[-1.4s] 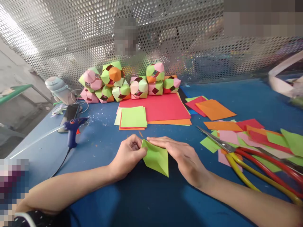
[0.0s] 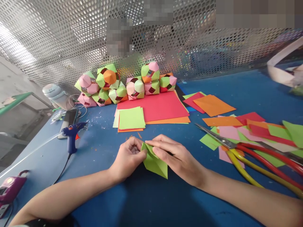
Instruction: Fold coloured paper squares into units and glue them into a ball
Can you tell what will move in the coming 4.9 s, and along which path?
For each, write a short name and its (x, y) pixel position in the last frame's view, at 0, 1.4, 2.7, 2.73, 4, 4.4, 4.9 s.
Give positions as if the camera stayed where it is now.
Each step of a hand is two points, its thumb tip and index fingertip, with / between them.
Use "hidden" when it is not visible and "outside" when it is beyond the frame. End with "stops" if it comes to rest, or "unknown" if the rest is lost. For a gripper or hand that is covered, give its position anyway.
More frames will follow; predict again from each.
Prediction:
left hand: (147, 152)/(140, 152) (148, 147)/(139, 149) (149, 150)/(140, 151) (148, 150)/(140, 151) (146, 151)/(142, 146) (145, 150)/(138, 150) (143, 151)/(148, 152)
right hand: (154, 148)/(143, 144) (158, 152)/(142, 141) (159, 149)/(153, 151) (159, 149)/(153, 151) (153, 147)/(157, 145) (158, 150)/(155, 153) (155, 151)/(153, 153)

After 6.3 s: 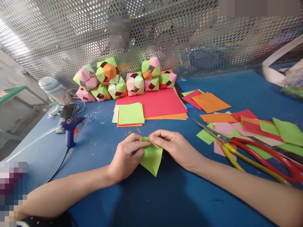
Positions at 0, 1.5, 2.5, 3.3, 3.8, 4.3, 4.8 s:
green folded paper square: (152, 156) (154, 163) (152, 154) (149, 151) (148, 148) (149, 142) (151, 150)
left hand: (141, 148)/(153, 147) (151, 149)/(147, 148) (146, 146)/(147, 143) (144, 143)/(141, 146) (142, 141)/(139, 145) (144, 142)/(138, 143) (149, 149)/(143, 147)
right hand: (151, 137)/(150, 142) (151, 147)/(150, 152) (153, 145)/(148, 147) (153, 144)/(149, 148) (154, 141)/(149, 142) (152, 143)/(150, 132) (153, 143)/(152, 139)

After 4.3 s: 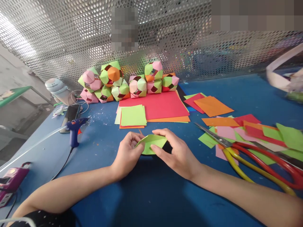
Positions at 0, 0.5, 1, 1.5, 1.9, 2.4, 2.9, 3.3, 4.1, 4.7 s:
green folded paper square: (151, 144) (153, 151) (149, 152) (151, 152) (151, 151) stops
left hand: (146, 143)/(141, 145) (151, 150)/(145, 149) (152, 148)/(144, 146) (150, 148)/(146, 147) (149, 144)/(148, 145) (149, 143)/(152, 142) (149, 144)/(152, 142) (150, 143)/(152, 141) (149, 142)/(151, 141) (147, 141)/(150, 140)
right hand: (154, 145)/(152, 133) (155, 145)/(154, 140) (159, 148)/(153, 149) (154, 145)/(151, 146) (155, 142)/(153, 145) (155, 143)/(156, 147) (155, 143)/(157, 148) (155, 143)/(157, 149) (155, 142)/(156, 148) (157, 140)/(154, 143)

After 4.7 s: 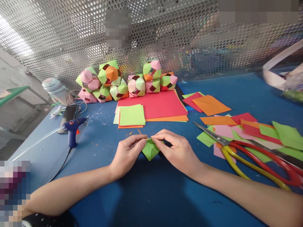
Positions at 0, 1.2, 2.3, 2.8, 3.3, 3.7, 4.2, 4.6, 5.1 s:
green folded paper square: (150, 149) (149, 147) (150, 152) (151, 156) (150, 150) (150, 152) (149, 154) (150, 156) (150, 157)
left hand: (146, 140)/(148, 139) (146, 139)/(150, 138) (147, 142)/(149, 147) (149, 145)/(150, 151) (146, 140)/(147, 145) (148, 141)/(151, 141) (147, 142)/(150, 146) stops
right hand: (155, 139)/(152, 143) (155, 137)/(152, 142) (154, 142)/(151, 147) (154, 143)/(149, 146) (155, 138)/(150, 142) (153, 141)/(151, 146) (152, 142)/(151, 148) stops

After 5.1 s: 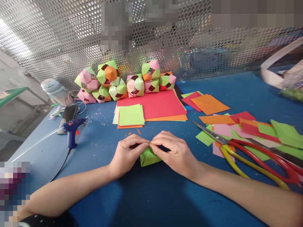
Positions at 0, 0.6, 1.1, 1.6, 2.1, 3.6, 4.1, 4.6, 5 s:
green folded paper square: (149, 157) (143, 145) (144, 145) (147, 147) (148, 145) (149, 145) (149, 145) (149, 147) (149, 152)
left hand: (148, 144)/(151, 145) (139, 135)/(142, 133) (139, 134)/(140, 134) (142, 139)/(145, 139) (148, 141)/(148, 137) (146, 140)/(146, 133) (149, 143)/(147, 142) (143, 140)/(147, 148) (148, 144)/(150, 144)
right hand: (152, 144)/(151, 150) (149, 145)/(147, 135) (153, 142)/(146, 138) (151, 141)/(151, 137) (152, 140)/(153, 141) (154, 139)/(154, 141) (155, 139)/(155, 140) (155, 140)/(154, 142) (154, 143)/(150, 146)

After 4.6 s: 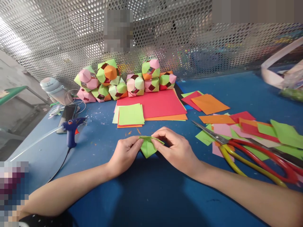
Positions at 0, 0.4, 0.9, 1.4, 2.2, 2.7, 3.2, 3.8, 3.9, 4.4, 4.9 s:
green folded paper square: (149, 146) (149, 152) (148, 150) (146, 144) (148, 150) (149, 154) (149, 148) (146, 146) stops
left hand: (143, 140)/(147, 148) (147, 144)/(150, 143) (146, 142)/(148, 141) (144, 137)/(145, 138) (146, 141)/(149, 144) (149, 144)/(149, 150) (145, 141)/(145, 146) (147, 141)/(138, 143) (147, 141)/(137, 144) (146, 140)/(136, 144) (144, 139)/(136, 143)
right hand: (155, 139)/(153, 141) (153, 142)/(150, 146) (153, 141)/(151, 146) (152, 140)/(153, 147) (152, 141)/(148, 144) (152, 143)/(150, 147) (154, 137)/(150, 137) (150, 141)/(152, 145) (150, 141)/(151, 145) (152, 139)/(151, 145) (150, 142)/(157, 148)

